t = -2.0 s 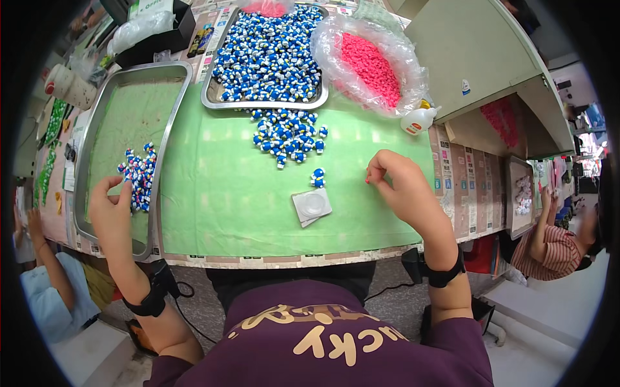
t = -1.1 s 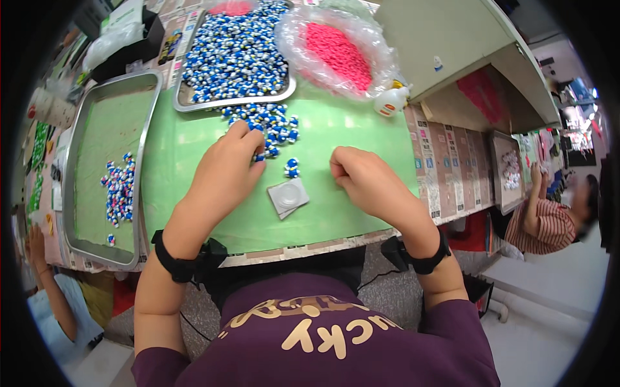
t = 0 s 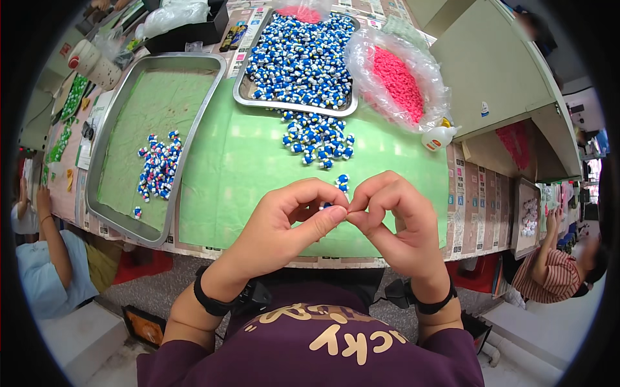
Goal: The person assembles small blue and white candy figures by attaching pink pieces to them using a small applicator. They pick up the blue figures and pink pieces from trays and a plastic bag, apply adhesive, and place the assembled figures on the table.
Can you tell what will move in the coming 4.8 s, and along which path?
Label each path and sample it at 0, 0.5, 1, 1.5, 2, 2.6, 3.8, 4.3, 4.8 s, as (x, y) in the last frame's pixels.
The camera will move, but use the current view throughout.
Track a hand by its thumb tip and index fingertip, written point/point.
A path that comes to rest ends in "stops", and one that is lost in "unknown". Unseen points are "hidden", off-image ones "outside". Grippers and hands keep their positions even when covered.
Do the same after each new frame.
blue and white figure: (326, 206) (314, 195) (303, 184) (332, 181) (324, 196) hidden hidden hidden hidden
small pink piece: hidden hidden (348, 200) (337, 190) (327, 202) hidden hidden hidden hidden
left hand: (339, 211)/(343, 210) (311, 197)/(323, 186) (297, 198)/(303, 174) (326, 197)/(323, 172) (317, 209)/(316, 197) (141, 166)/(132, 158) (330, 209)/(340, 212) (336, 221)/(341, 208) (326, 221)/(334, 207)
right hand: (353, 219)/(373, 221) (368, 204)/(372, 204) (358, 200)/(374, 199) (342, 195)/(384, 198) (333, 201)/(365, 190) (397, 192)/(401, 189) (349, 218)/(360, 220) (355, 218)/(374, 208) (353, 213)/(366, 207)

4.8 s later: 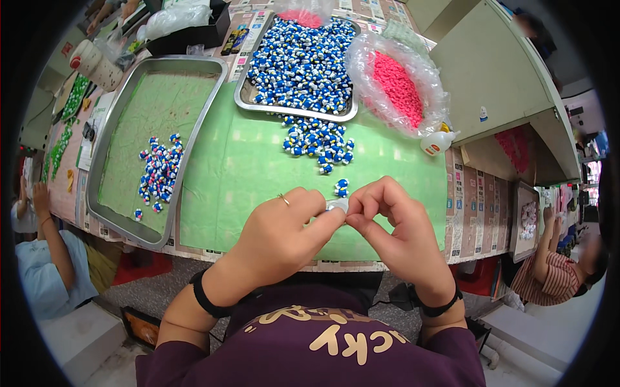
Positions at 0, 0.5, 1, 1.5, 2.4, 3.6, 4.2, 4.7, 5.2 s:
blue and white figure: hidden (291, 187) (326, 185) (331, 191) hidden hidden hidden hidden hidden
blue and white figure: hidden hidden hidden hidden hidden hidden (310, 190) (324, 188) (323, 199)
small pink piece: (346, 213) (344, 206) (341, 198) (335, 196) hidden hidden hidden hidden hidden
left hand: (326, 225)/(334, 212) (291, 197)/(295, 176) (318, 197)/(318, 178) (328, 205)/(327, 189) (144, 175)/(138, 169) (292, 184)/(298, 167) (304, 198)/(309, 176) (323, 202)/(316, 176) (316, 210)/(316, 196)
right hand: (353, 218)/(366, 212) (362, 207)/(350, 197) (352, 200)/(381, 197) (342, 196)/(364, 197) (397, 192)/(401, 187) (362, 213)/(371, 206) (350, 196)/(374, 184) (336, 199)/(376, 190) (333, 201)/(370, 181)

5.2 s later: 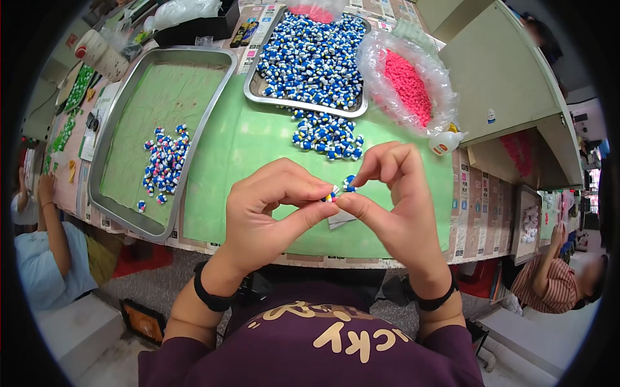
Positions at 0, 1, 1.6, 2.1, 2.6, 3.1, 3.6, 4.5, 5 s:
blue and white figure: hidden hidden (276, 160) (294, 167) (312, 175) (331, 184) (293, 178) (341, 184) (180, 146)
small pink piece: hidden hidden hidden hidden (353, 204) (357, 206) (353, 199) (345, 187) hidden
left hand: (325, 205)/(326, 192) (295, 146)/(291, 129) (274, 163)/(284, 140) (337, 193)/(351, 186) (345, 205)/(348, 199) (349, 210)/(348, 197) (298, 189)/(299, 160) (340, 197)/(347, 171) (186, 150)/(182, 138)
right hand: (342, 197)/(380, 178) (416, 191)/(423, 187) (403, 189)/(409, 184) (388, 210)/(401, 207) (357, 213)/(377, 211) (363, 205)/(383, 206) (369, 204)/(361, 201) (349, 189)/(377, 196) (412, 178)/(422, 176)

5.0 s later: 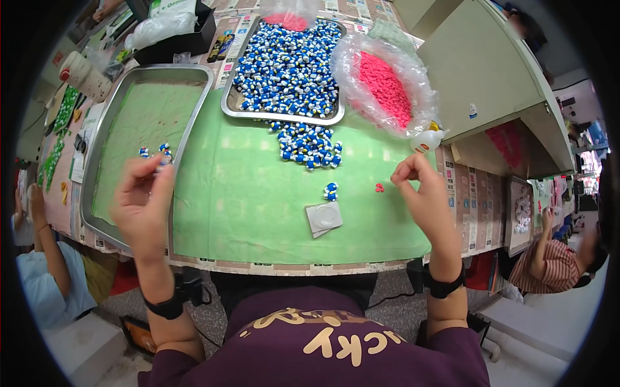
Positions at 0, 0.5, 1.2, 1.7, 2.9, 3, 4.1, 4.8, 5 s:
blue and white figure: hidden hidden (283, 158) (271, 189) (323, 204) (325, 205) hidden hidden hidden
blue and white figure: hidden hidden hidden hidden hidden hidden (301, 161) (275, 183) (263, 192)
left hand: (167, 170)/(162, 159) (157, 164)/(148, 154) (282, 165)/(279, 156) (269, 197)/(274, 177) (321, 217)/(323, 195) (321, 219)/(324, 198) (300, 168)/(301, 157) (275, 188)/(278, 179) (260, 200)/(266, 185)
right hand: (394, 180)/(404, 177) (380, 192)/(386, 187) (384, 194)/(389, 191) (356, 209)/(357, 208) (329, 204)/(365, 195) (330, 205)/(367, 193) (381, 190)/(385, 187) (376, 197)/(386, 190) (376, 198)/(384, 193)

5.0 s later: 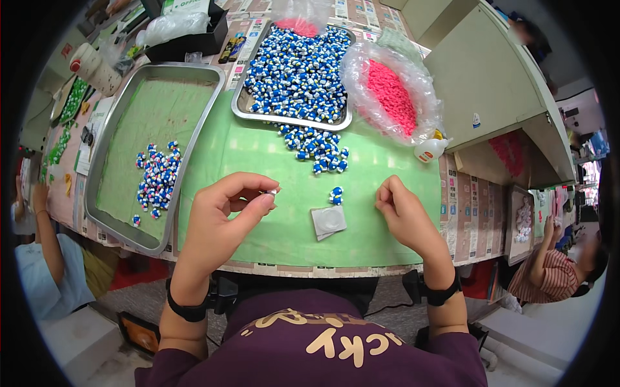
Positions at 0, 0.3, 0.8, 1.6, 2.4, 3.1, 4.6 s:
blue and white figure: (272, 192) (268, 198) (289, 199) (328, 203) hidden hidden hidden
left hand: (268, 200)/(275, 185) (266, 204)/(272, 186) (288, 212)/(292, 190) (328, 219)/(327, 200) (162, 170)/(157, 168) (304, 171)/(301, 157) (289, 301)/(294, 284)
right hand: (380, 203)/(388, 199) (346, 212)/(355, 203) (343, 211)/(355, 200) (337, 210)/(371, 201) (395, 195)/(401, 189) (383, 196)/(383, 191) (377, 189)/(380, 185)

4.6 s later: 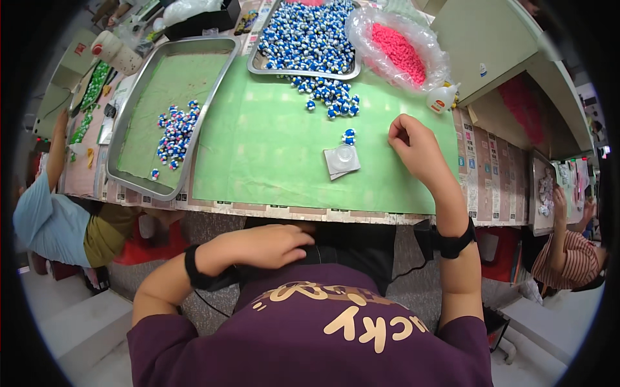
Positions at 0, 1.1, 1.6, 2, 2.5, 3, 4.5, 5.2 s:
blue and white figure: hidden hidden hidden hidden hidden (313, 111) (327, 115) (349, 130)
small pink piece: hidden hidden hidden (365, 117) (370, 122) (374, 126) (340, 117) hidden
left hand: (304, 256)/(311, 241) (298, 246)/(301, 241) (357, 115)/(365, 121) (358, 116)/(361, 125) (361, 124)/(357, 120) (320, 119)/(331, 102) (322, 128)/(328, 105) (341, 143)/(344, 117)
right hand: (393, 141)/(396, 137) (397, 150)/(398, 146) (390, 124)/(398, 119) (369, 121)/(381, 109) (380, 121)/(397, 112) (380, 128)/(395, 122) (346, 124)/(382, 109) (351, 141)/(384, 119)

